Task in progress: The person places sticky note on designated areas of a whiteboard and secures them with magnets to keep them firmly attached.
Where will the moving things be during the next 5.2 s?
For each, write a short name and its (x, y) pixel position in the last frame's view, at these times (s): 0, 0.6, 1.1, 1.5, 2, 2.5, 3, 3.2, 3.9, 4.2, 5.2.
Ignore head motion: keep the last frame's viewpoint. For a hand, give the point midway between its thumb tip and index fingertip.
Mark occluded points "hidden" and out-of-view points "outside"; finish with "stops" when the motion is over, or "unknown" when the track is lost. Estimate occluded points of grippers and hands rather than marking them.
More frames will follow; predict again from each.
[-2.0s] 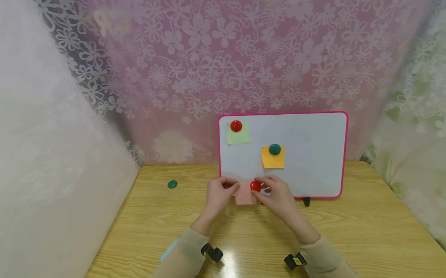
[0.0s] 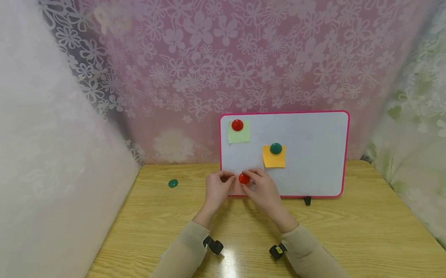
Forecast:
left hand: (240, 176) (240, 175) (239, 175) (239, 175) (239, 174) (239, 174) (238, 174) (237, 174) (230, 176) (227, 177) (207, 187)
right hand: (246, 179) (247, 177) (245, 176) (243, 176) (244, 176) (244, 176) (244, 177) (245, 177) (246, 179) (245, 181) (235, 198)

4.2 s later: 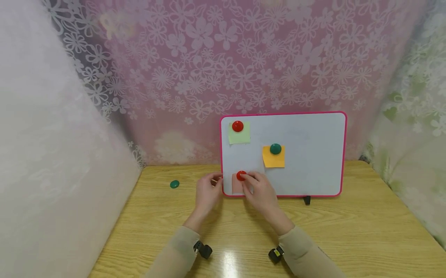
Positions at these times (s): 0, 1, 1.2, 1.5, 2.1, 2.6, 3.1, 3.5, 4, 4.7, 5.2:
left hand: (227, 177) (208, 187) (202, 189) (196, 192) (185, 190) (179, 189) (181, 184) stops
right hand: (246, 181) (236, 197) (231, 203) (227, 212) (223, 222) (215, 230) (205, 243) (201, 248) (200, 249) stops

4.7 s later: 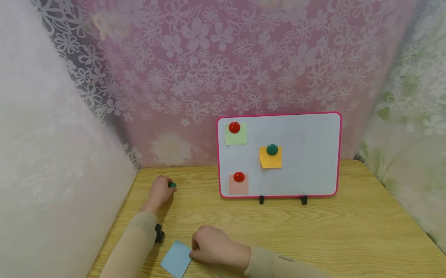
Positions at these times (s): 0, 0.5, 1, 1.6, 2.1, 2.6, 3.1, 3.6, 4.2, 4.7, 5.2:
green round magnet: (172, 185) (172, 186) (172, 185) (173, 185) (172, 185) (172, 186) (173, 188) (175, 192) (185, 194) (193, 199) (197, 199)
blue sticky note: (176, 259) (176, 260) (177, 261) (180, 266) (184, 266) (187, 265) (201, 250) (206, 239) (219, 230) (228, 220) (238, 216)
left hand: (180, 186) (179, 186) (179, 186) (180, 186) (179, 186) (179, 186) (180, 188) (184, 191) (193, 194) (201, 199) (205, 199)
right hand: (198, 254) (197, 255) (197, 254) (197, 253) (198, 252) (201, 251) (215, 237) (221, 228) (234, 221) (243, 215) (250, 207)

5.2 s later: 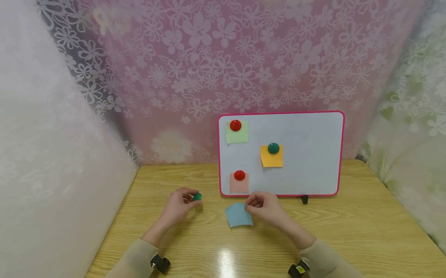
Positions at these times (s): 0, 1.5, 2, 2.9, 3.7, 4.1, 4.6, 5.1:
green round magnet: (197, 197) (217, 199) (233, 199) (260, 191) (270, 181) (270, 179) stops
blue sticky note: (238, 215) (261, 198) (267, 194) (270, 186) stops
left hand: (205, 197) (225, 200) (241, 200) (269, 191) (276, 179) (275, 177) (273, 175) (273, 173)
right hand: (250, 206) (275, 191) (280, 187) (284, 179) stops

